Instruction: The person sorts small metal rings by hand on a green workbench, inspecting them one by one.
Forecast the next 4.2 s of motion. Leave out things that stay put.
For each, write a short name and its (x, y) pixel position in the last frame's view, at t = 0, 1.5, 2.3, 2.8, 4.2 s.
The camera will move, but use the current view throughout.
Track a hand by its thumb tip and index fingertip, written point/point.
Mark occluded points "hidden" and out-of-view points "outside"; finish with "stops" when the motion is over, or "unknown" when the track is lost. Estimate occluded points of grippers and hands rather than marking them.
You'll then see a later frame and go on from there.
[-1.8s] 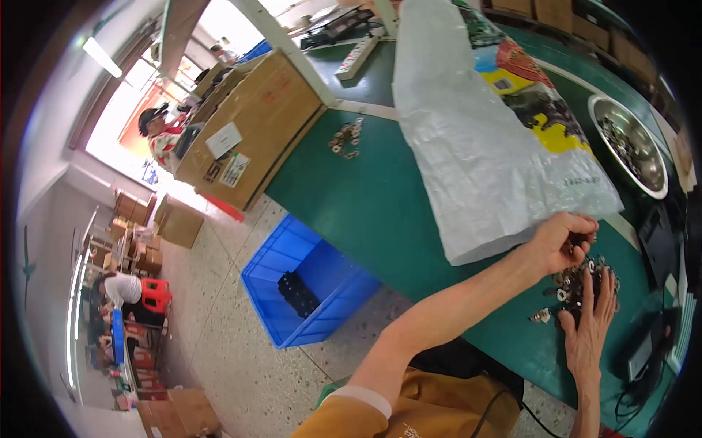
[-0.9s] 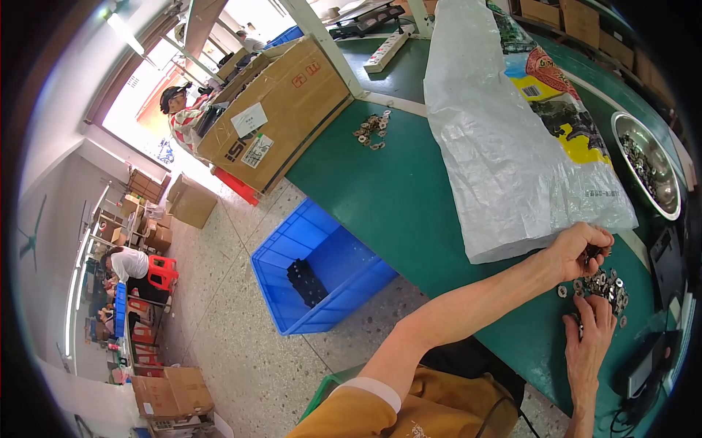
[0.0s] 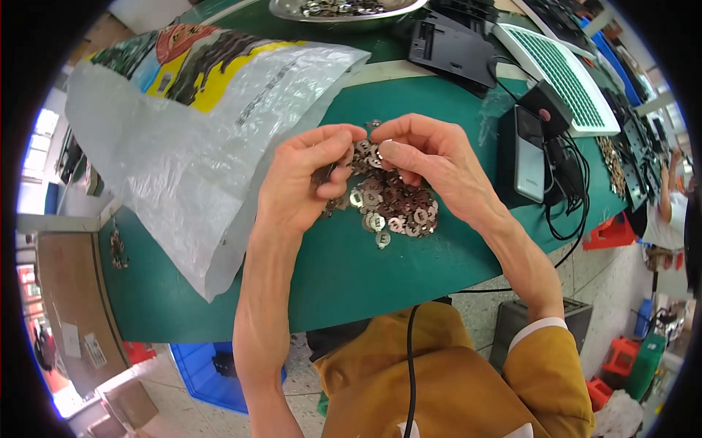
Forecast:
handful of small metal rings: (324, 174) (340, 190) (340, 190) (337, 189) (349, 184)
small metal ring: (367, 139) (377, 154) (376, 152) (377, 154) (375, 170)
left hand: (346, 135)/(358, 137) (367, 150)/(372, 152) (366, 147)/(370, 154) (365, 149)/(367, 158) (362, 151)/(364, 154)
right hand: (386, 149)/(380, 147) (386, 170)/(393, 167) (390, 167)/(397, 162) (393, 165)/(401, 158) (392, 179)/(396, 178)

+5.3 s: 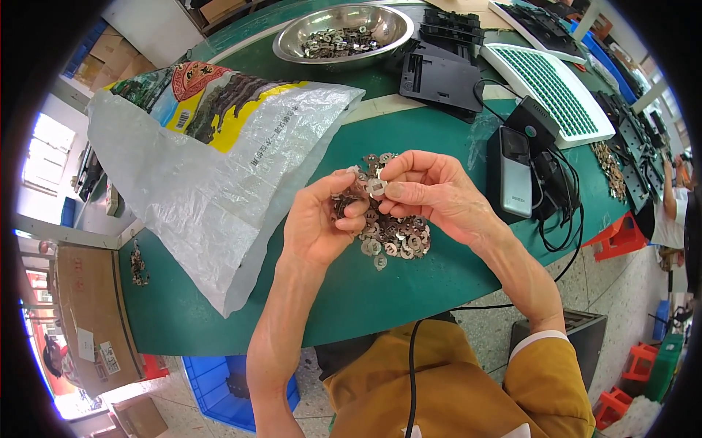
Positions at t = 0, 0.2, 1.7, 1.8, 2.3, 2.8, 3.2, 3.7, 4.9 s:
handful of small metal rings: (343, 204) (350, 207) (333, 193) (331, 187) (304, 34) hidden hidden hidden hidden
pile of small metal rings: (396, 229) (396, 229) (396, 229) (396, 229) (396, 229) (396, 229) (396, 229) (392, 186) (385, 233)
left hand: (346, 172)/(353, 176) (353, 176)/(358, 180) (334, 166)/(341, 170) (330, 161)/(337, 166) (300, 13)/(306, 22) outside (345, 201)/(352, 192) (295, 195)/(296, 182) (307, 201)/(321, 198)
right hand: (393, 183)/(384, 177) (390, 194)/(384, 184) (399, 177)/(397, 170) (396, 176)/(394, 169) (389, 190)/(386, 183) (389, 187)/(386, 178) (375, 205)/(371, 190) (346, 239)/(336, 230) (356, 197)/(346, 198)

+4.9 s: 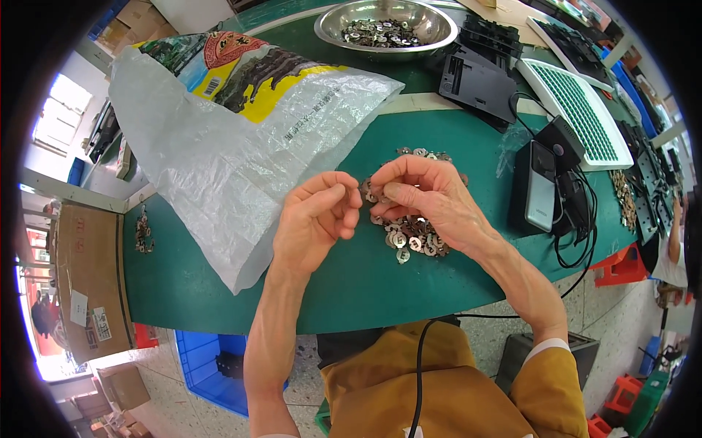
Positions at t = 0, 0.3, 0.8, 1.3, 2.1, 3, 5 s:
small metal ring: (372, 194) (371, 190) (366, 191) (329, 204) hidden hidden hidden
left hand: (338, 185)/(352, 184) (348, 188)/(364, 196) (340, 187)/(353, 181) (323, 176)/(338, 181) (351, 199)/(352, 188) (356, 201)/(358, 185) (358, 209)/(360, 199)
right hand: (390, 187)/(378, 187) (387, 188)/(379, 184) (380, 202)/(376, 189) (386, 217)/(383, 207) (378, 213)/(370, 192) (379, 213)/(369, 190) (379, 212)/(375, 205)

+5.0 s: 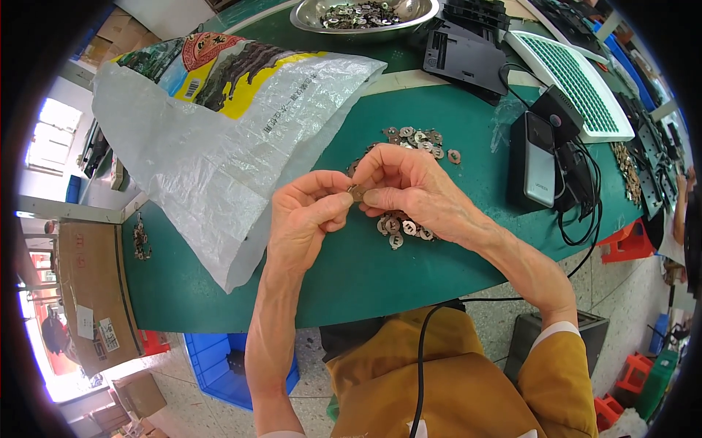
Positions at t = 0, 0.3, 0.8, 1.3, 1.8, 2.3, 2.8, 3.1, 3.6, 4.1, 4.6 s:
right hand: (367, 196)/(362, 189) (366, 193)/(360, 188) (366, 190)/(360, 188) (368, 199)/(364, 184) (372, 193)/(369, 183) (368, 190)/(370, 187) (372, 185)/(372, 186) (369, 185)/(370, 185) (370, 189)/(368, 178) stops

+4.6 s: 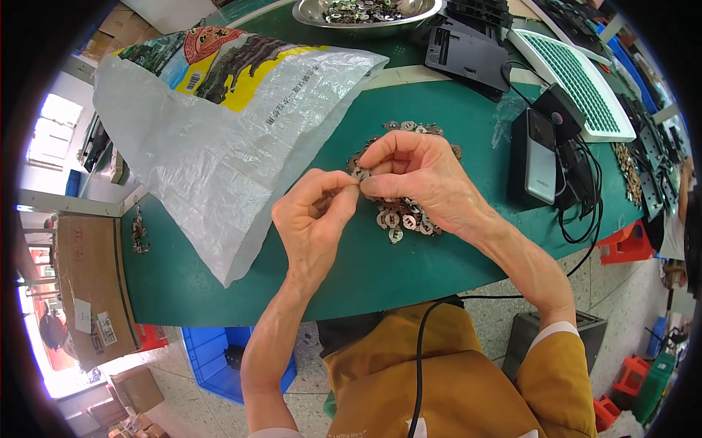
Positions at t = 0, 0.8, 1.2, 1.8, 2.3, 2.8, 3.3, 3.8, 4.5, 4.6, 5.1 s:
small metal ring: hidden hidden (317, 227) (313, 220) (312, 222) (313, 225) (320, 219) (316, 205) (315, 203) (310, 202) (304, 204)
small metal ring: (360, 177) (337, 166) (323, 171) (307, 161) (305, 161) (306, 160) (307, 161) (316, 160) (321, 166) (316, 173) (305, 182)
small metal ring: (363, 175) (357, 169) (352, 176) (307, 200) (308, 202) (309, 203) (309, 205) (317, 181) (316, 185) (309, 186) (301, 191)
left hand: (349, 190)/(351, 185) (327, 179)/(328, 175) (306, 176)/(319, 169) (292, 171)/(304, 163) (293, 171)/(307, 159) (293, 171)/(313, 159) (294, 171)/(313, 159) (300, 174)/(317, 156) (301, 173)/(321, 153) (297, 167)/(318, 151) (286, 164)/(307, 158)
right hand: (372, 186)/(366, 168) (372, 183)/(367, 165) (359, 187)/(356, 168) (323, 187)/(316, 171) (329, 203)/(329, 161) (329, 221)/(325, 145) (332, 224)/(314, 153) (330, 214)/(326, 147) (348, 172)/(346, 142) (356, 162)/(356, 143) (376, 175)/(372, 171)

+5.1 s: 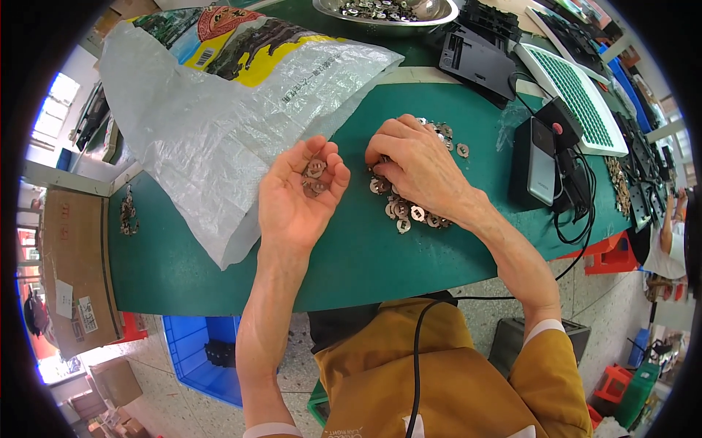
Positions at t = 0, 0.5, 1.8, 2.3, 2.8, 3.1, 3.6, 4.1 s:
small metal ring: (313, 188) (330, 195) (325, 194) hidden hidden hidden hidden hidden
left hand: (299, 146)/(320, 143) (342, 162)/(343, 148) (332, 155)/(338, 151) (355, 168)/(354, 159) (353, 165)/(351, 162) (355, 167)/(353, 165) (354, 167)/(353, 166) (362, 171)/(366, 164)
right hand: (385, 166)/(383, 162) (383, 162)/(383, 157) (380, 144)/(375, 146) (377, 161)/(368, 144) (376, 160)/(364, 150) (376, 158)/(367, 152) (374, 159)/(378, 162) (375, 156)/(379, 164)

